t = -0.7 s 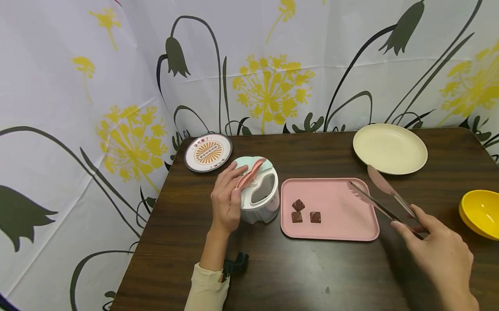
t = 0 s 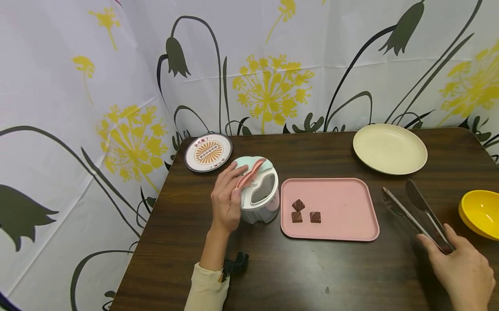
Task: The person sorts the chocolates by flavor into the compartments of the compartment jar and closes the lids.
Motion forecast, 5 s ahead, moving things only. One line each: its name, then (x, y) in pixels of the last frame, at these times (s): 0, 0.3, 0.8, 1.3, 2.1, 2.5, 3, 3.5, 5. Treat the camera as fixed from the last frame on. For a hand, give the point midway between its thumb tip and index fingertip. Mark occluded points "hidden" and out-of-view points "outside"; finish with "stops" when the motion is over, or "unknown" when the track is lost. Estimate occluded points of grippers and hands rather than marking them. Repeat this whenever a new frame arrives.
metal tongs: (426, 223) (426, 224) (426, 227) (426, 229) (428, 231) stops
left hand: (234, 182) (235, 182) (234, 183) (234, 183) (234, 183) (234, 183) (234, 183) (235, 183) (243, 188)
right hand: (422, 228) (420, 228) (416, 229) (416, 231) (421, 228) (381, 208) (298, 198) (264, 184) (260, 185)

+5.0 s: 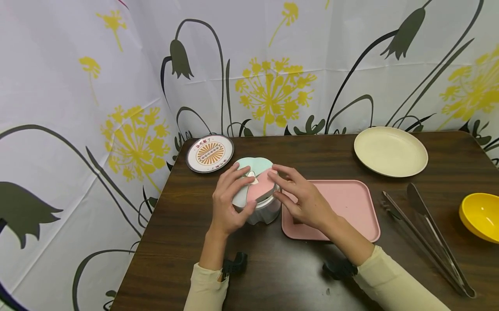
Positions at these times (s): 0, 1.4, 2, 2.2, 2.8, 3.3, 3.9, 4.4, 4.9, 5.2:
left hand: (245, 189) (246, 191) (246, 190) (246, 189) (241, 190) (237, 201) (247, 201) (250, 197) (253, 195) (252, 193)
right hand: (262, 185) (265, 192) (262, 195) (258, 202) (257, 204) (260, 197) (266, 196) (267, 191) (273, 187) (270, 185)

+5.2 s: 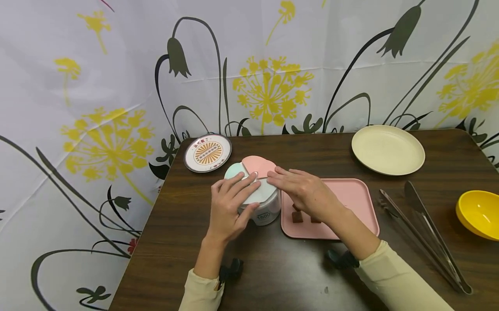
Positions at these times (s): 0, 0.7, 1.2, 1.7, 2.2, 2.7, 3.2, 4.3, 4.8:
metal tongs: (425, 232) (425, 232) (425, 232) (425, 232) (425, 232) (425, 232) (423, 228) (417, 219) (368, 220)
left hand: (250, 192) (240, 184) (231, 182) stops
right hand: (268, 184) (264, 181) (264, 179) (269, 181) (324, 187) (402, 207) (409, 220) (404, 217) (360, 220)

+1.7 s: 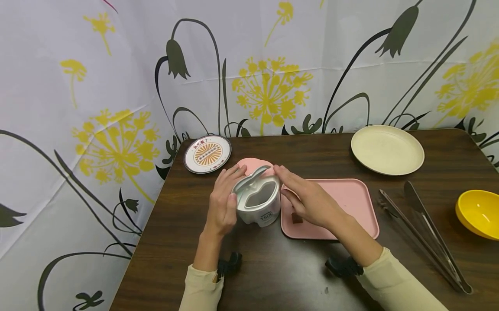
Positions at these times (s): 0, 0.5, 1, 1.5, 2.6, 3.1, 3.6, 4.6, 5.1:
metal tongs: (425, 232) (425, 232) (425, 232) (424, 226) (418, 216) (369, 218) (345, 225) (343, 225) (342, 215)
square brown chocolate: (316, 218) (316, 218) (316, 218) (316, 218) (316, 218) (316, 218) (316, 218) (317, 214) (313, 201)
right hand: (269, 181) (324, 187) (403, 206) (410, 219) (404, 216) (360, 220) (339, 228) (338, 227) (339, 219)

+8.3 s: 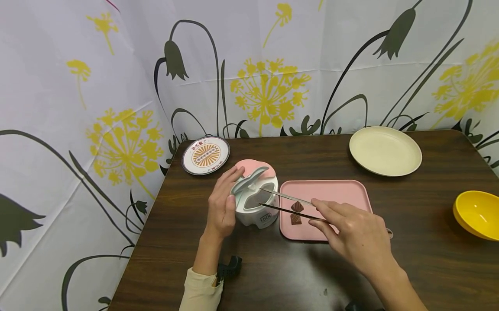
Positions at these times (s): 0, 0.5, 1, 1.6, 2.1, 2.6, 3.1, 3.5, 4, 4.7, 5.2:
metal tongs: (305, 209) (324, 201) (331, 206) (324, 210) (328, 211) (332, 208) (334, 196) (315, 201) (300, 203) (301, 203) (307, 202)
square brown chocolate: (297, 206) (297, 206) (297, 206) (297, 206) (301, 200) (304, 194) (297, 179) (275, 188) (259, 192) hidden hidden
right hand: (302, 209) (317, 203) (323, 209) (315, 212) (318, 211) (323, 209) (325, 200) (309, 203) (292, 204) (293, 204) (299, 204)

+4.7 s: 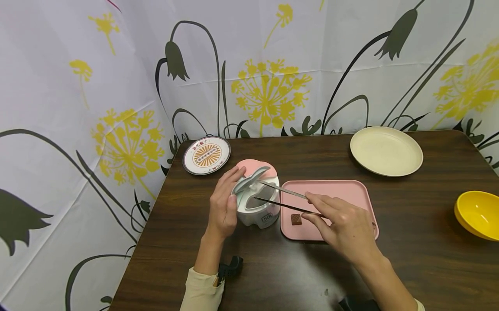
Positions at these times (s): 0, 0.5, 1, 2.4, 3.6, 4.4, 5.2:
metal tongs: (302, 204) (309, 203) (326, 208) (326, 222) (329, 203) (303, 202) (303, 203)
square brown chocolate: (296, 219) (296, 219) (296, 219) (297, 215) (289, 192) (264, 193) hidden
right hand: (294, 204) (301, 204) (318, 211) (316, 222) (322, 206) (294, 202) (297, 203)

